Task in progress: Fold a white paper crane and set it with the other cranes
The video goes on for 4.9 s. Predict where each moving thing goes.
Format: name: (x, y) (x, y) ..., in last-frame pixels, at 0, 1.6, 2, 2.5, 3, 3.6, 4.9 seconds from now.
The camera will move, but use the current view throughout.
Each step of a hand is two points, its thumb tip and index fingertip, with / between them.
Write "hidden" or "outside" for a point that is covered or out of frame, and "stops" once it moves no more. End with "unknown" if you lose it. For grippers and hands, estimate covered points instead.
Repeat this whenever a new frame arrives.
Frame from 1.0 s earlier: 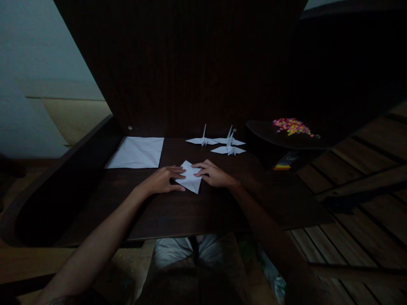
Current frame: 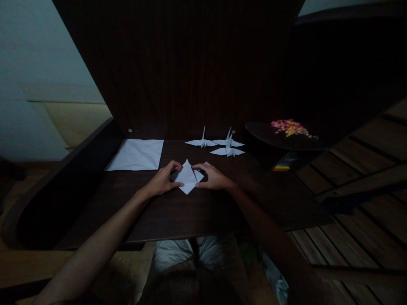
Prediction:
left hand: (184, 186)/(183, 169) (189, 191)/(186, 183) (189, 191)/(189, 182) (184, 187)/(191, 177) (181, 167)/(181, 166) (180, 170)/(181, 167) (179, 187)/(183, 181)
right hand: (196, 186)/(190, 169) (197, 173)/(196, 162) (196, 175)/(199, 162) (199, 168)/(201, 160) (211, 153)/(207, 155) (200, 174)/(197, 165) (201, 190)/(195, 181)

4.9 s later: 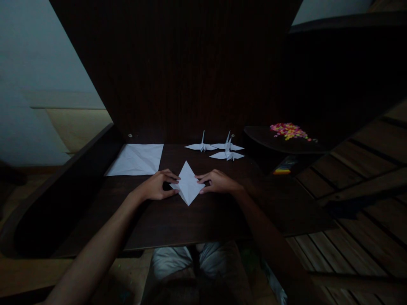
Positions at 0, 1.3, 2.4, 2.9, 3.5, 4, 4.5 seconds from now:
white origami paper, partly folded: (188, 184) (187, 184) (187, 179) stops
left hand: (178, 192)/(182, 185) (177, 189)/(185, 177) (179, 176)/(178, 164) (179, 175)/(182, 163) (180, 169)/(182, 162) (188, 186)/(188, 179) (190, 182)/(190, 175)
right hand: (201, 194)/(195, 185) (200, 186)/(194, 178) (194, 178)/(192, 165) (192, 168)/(190, 158) (191, 169)/(193, 172) (193, 174)/(193, 173) (194, 173)/(189, 172)

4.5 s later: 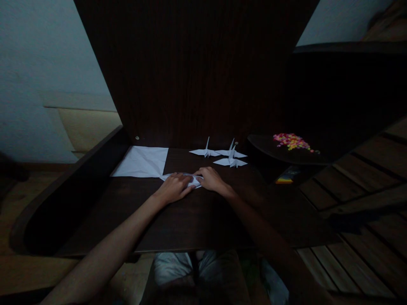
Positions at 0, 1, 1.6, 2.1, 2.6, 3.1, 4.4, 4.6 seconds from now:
white origami paper, partly folded: (189, 180) (186, 179) (189, 180) (189, 183) (190, 184) (190, 185) (188, 191) (190, 192)
left hand: (194, 187)/(193, 180) (191, 188)/(189, 180) (193, 184)/(192, 171) (192, 184)/(190, 174) (190, 183)/(191, 178) (189, 183)/(190, 176) (191, 186)/(190, 178) (193, 187)/(187, 182)
right hand: (198, 178)/(192, 176) (194, 176)/(192, 173) (194, 177)/(190, 176) (193, 175)/(193, 179) (198, 178)/(198, 181) (197, 182)/(197, 182) (194, 177)/(198, 170) (193, 177)/(196, 170)

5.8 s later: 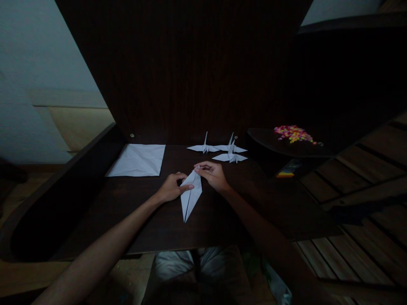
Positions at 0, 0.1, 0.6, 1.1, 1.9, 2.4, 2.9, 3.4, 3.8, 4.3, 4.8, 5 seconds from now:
white origami paper, partly folded: (191, 192) (191, 192) (192, 192) (193, 193) (195, 193) (192, 196) (192, 198) (192, 200) stops
right hand: (195, 171)/(194, 167) (195, 171)/(194, 167) (199, 169)/(196, 166) (198, 167)/(195, 168) (196, 168)/(195, 171) (191, 171)/(191, 173) (192, 174)/(192, 176) (193, 175)/(192, 175) (194, 175)/(195, 175) (195, 174)/(193, 174) (195, 174)/(194, 173) (191, 178)/(194, 176)

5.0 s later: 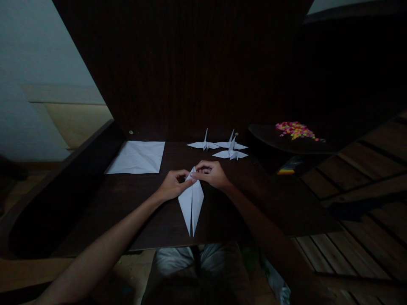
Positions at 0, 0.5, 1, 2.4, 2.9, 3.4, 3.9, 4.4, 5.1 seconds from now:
right hand: (191, 176)/(194, 173) (193, 171)/(193, 172) (194, 166)/(193, 170) (193, 171)/(193, 172) stops

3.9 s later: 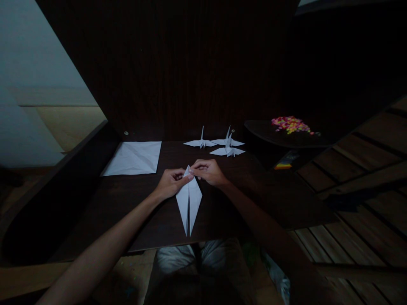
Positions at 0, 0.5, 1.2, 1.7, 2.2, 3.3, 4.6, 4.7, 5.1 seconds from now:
white origami paper, partly folded: (189, 197) (189, 198) (189, 200) (187, 200) (188, 199) (188, 186) (188, 189) (188, 190) (192, 188)
left hand: (194, 178)/(192, 180) (194, 179)/(193, 180) (196, 179)/(193, 182) (195, 179)/(195, 180) (195, 179)/(194, 180) (186, 169)/(186, 171) (185, 168)/(183, 171) (186, 169)/(184, 171) (188, 168)/(187, 171)

